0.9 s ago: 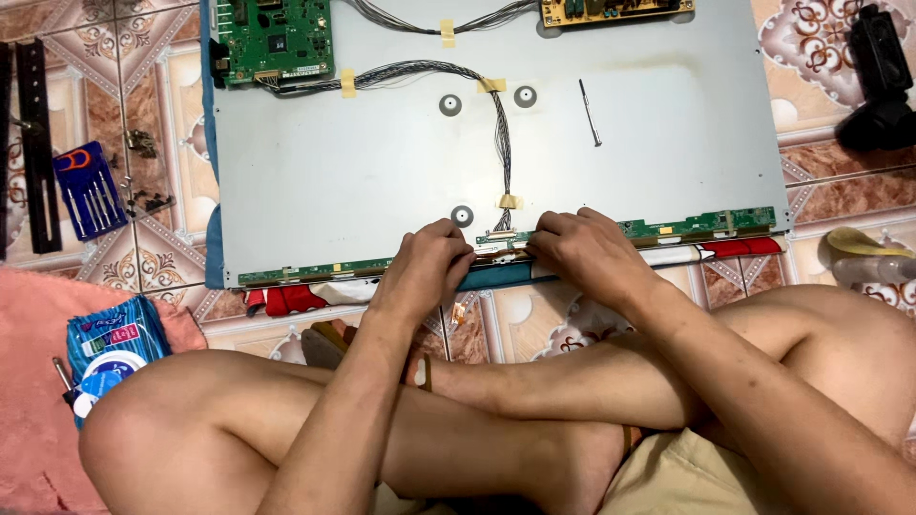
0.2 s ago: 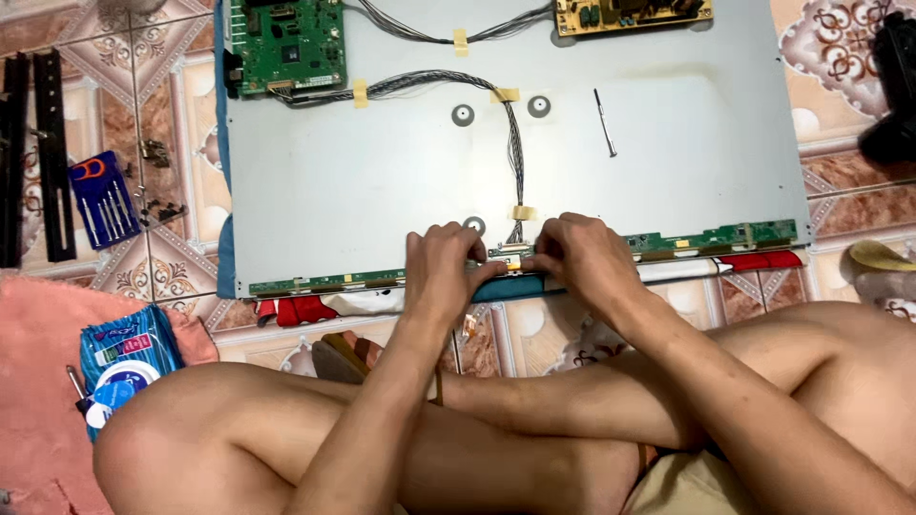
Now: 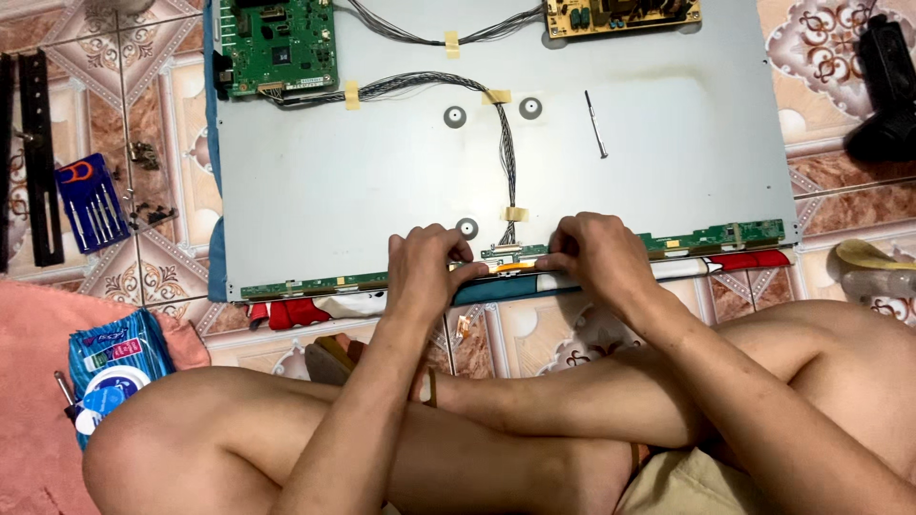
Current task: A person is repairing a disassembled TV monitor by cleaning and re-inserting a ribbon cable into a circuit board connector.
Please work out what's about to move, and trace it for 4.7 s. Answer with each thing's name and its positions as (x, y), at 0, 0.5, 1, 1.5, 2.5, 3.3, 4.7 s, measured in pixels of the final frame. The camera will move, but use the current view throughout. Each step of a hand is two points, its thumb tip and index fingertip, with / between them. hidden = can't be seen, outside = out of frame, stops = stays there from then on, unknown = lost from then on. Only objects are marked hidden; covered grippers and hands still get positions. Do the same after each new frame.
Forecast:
short white and orange ribbon cable: (510, 265) (509, 265) (509, 262) (511, 262) (511, 268) (504, 270) (486, 270)
left hand: (485, 272)/(466, 261) (484, 278)/(473, 264) (473, 269)/(475, 260) (473, 275)/(476, 262) (512, 278)/(486, 260) (476, 284)/(466, 263) (477, 280)/(474, 271)
right hand: (546, 264)/(556, 257) (544, 266)/(551, 257) (546, 266)/(555, 258) (555, 264)/(555, 253) (533, 270)/(546, 263) (539, 264)/(545, 261) (504, 272)/(504, 275)

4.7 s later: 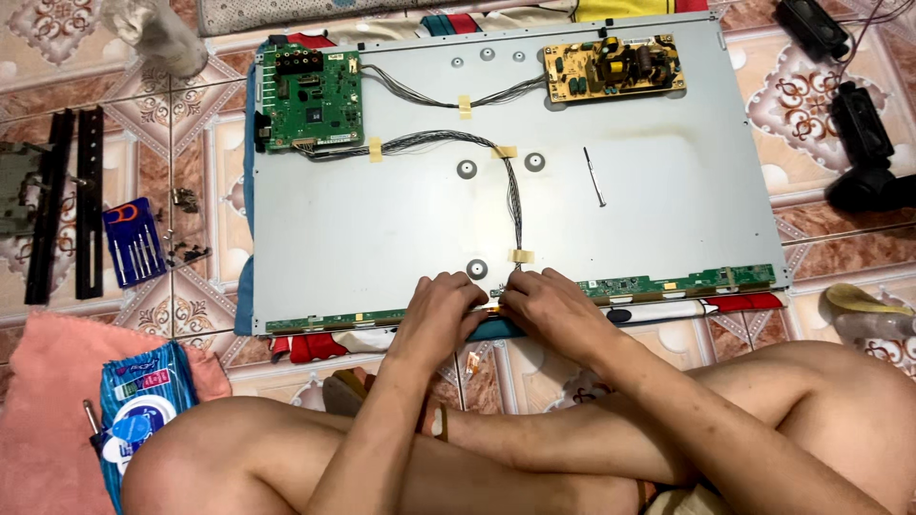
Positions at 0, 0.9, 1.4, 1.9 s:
left hand: (486, 315)/(483, 306) (474, 310)/(478, 315) (511, 283)/(505, 278) (416, 184)/(464, 196)

